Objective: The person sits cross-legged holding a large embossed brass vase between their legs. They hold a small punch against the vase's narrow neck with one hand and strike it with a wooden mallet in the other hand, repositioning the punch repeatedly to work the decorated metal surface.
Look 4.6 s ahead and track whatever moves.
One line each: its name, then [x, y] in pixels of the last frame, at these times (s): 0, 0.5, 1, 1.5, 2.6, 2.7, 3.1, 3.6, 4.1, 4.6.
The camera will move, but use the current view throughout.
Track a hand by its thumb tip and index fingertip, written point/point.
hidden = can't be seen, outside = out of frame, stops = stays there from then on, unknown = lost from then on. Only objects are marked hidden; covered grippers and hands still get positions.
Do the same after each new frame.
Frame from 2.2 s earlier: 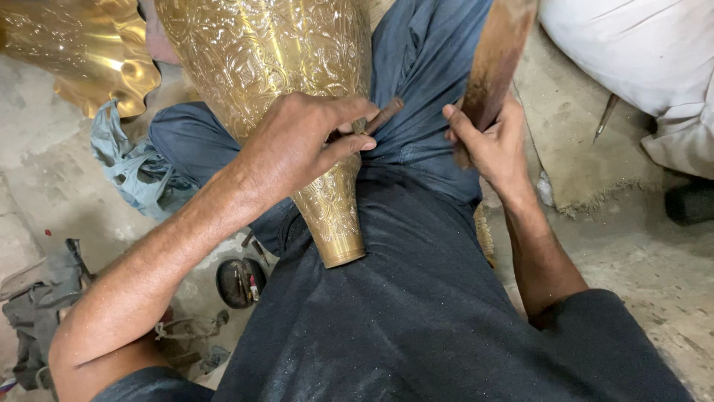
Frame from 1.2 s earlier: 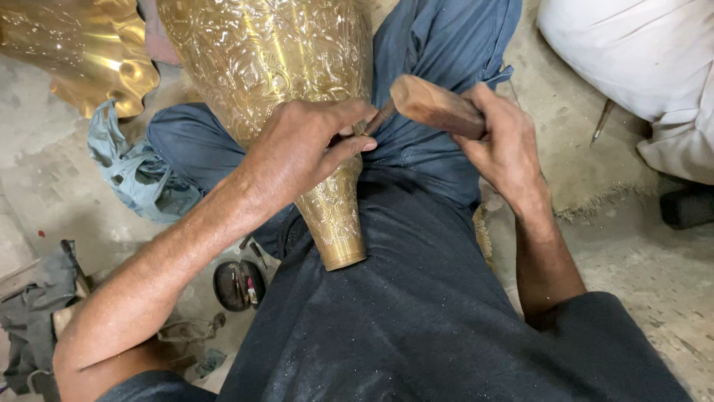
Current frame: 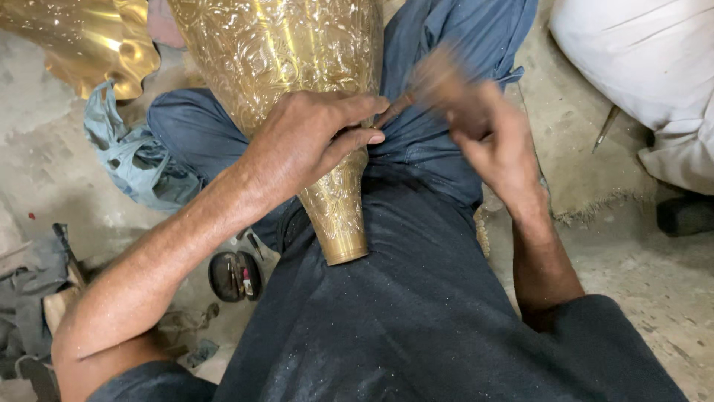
wooden mallet: [455, 95] [449, 105] [464, 98] [503, 72] [465, 89] [494, 66] [489, 75] [492, 71] [514, 57] [505, 59]
small metal punch: [392, 112] [386, 118] [389, 115] [389, 115] [386, 115] [384, 114] [382, 114] [380, 114] stops
left hand: [377, 145]/[383, 110] [378, 149]/[381, 115] [376, 151]/[378, 120] [378, 146]/[379, 113] [373, 146]/[376, 110] [372, 148]/[375, 114] [373, 146]/[373, 112] [370, 147]/[368, 115] stops
right hand: [456, 124]/[470, 109] [463, 127]/[475, 104] [463, 115]/[481, 100] [465, 113]/[482, 101] [468, 106]/[488, 94] [464, 117]/[482, 100] [469, 106]/[484, 99] [472, 100]/[487, 91] [468, 103]/[488, 89] [465, 113]/[486, 92]

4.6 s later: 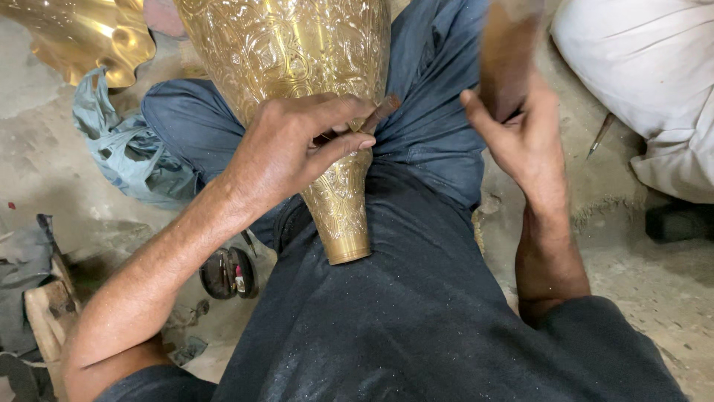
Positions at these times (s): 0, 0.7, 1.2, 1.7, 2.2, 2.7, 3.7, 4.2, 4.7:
wooden mallet: [508, 63] [499, 62] [465, 71] [444, 94] [447, 88] [461, 76] [491, 35] [470, 39] [485, 24]
small metal punch: [379, 114] [377, 109] [375, 111] [371, 117] [368, 119] [368, 117] [365, 114] [365, 107] [364, 106]
left hand: [367, 149]/[368, 113] [365, 147]/[364, 112] [365, 145]/[364, 111] [364, 147]/[364, 115] [362, 148]/[361, 117] [360, 147]/[360, 118] [358, 145]/[358, 113] [358, 135]/[358, 104] [360, 137]/[362, 103]
right hand: [466, 115]/[488, 95] [466, 108]/[488, 83] [461, 110]/[481, 87] [468, 105]/[487, 84] [475, 96]/[492, 73] [471, 90]/[489, 66] [470, 100]/[489, 63] [460, 96]/[474, 42] [466, 83]/[484, 30]

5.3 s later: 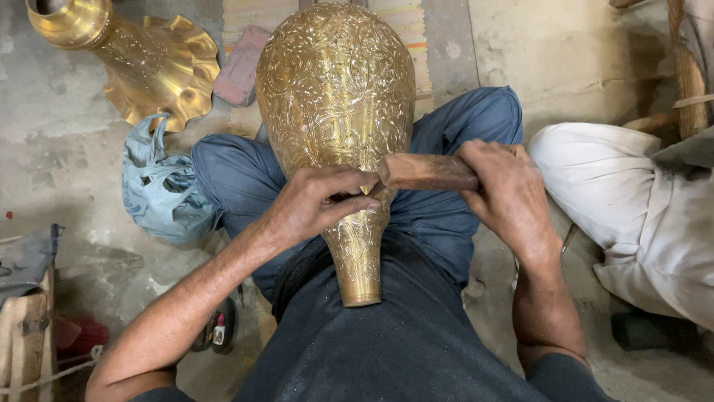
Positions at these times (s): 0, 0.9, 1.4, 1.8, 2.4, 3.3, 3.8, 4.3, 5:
wooden mallet: [435, 172] [474, 141] [467, 139] [449, 153] [485, 119] [472, 125] [485, 103] [472, 128] [488, 122]
small metal punch: [375, 189] [375, 182] [372, 181] [381, 178] [385, 180] [389, 176] [390, 175] stops
left hand: [372, 206]/[377, 181] [367, 209]/[371, 183] [366, 206]/[370, 180] [373, 204]/[377, 177] [378, 205]/[381, 176] [381, 203]/[384, 174] [384, 202]/[385, 172] stops
right hand: [464, 185]/[467, 160] [460, 179]/[468, 151] [457, 173]/[464, 148] [473, 158]/[474, 142] [471, 170]/[483, 141] [470, 153]/[476, 122] [479, 161]/[484, 124] [488, 157]/[486, 128] [494, 155]/[485, 126]

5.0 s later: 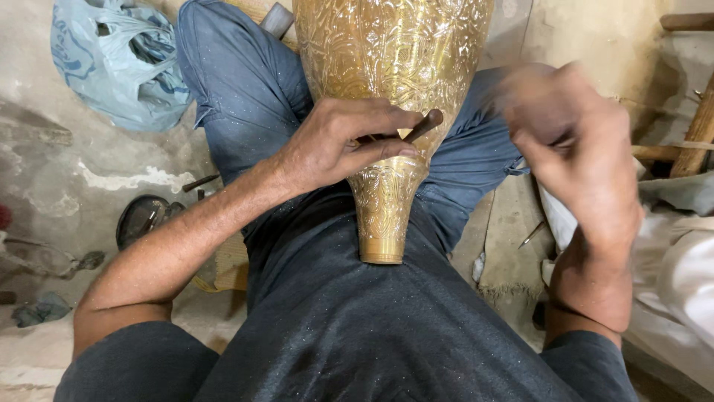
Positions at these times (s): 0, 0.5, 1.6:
wooden mallet: [540, 105] [516, 105] [550, 96]
right hand: [527, 141]/[538, 109] [533, 129]/[545, 109] [523, 123]/[538, 95]

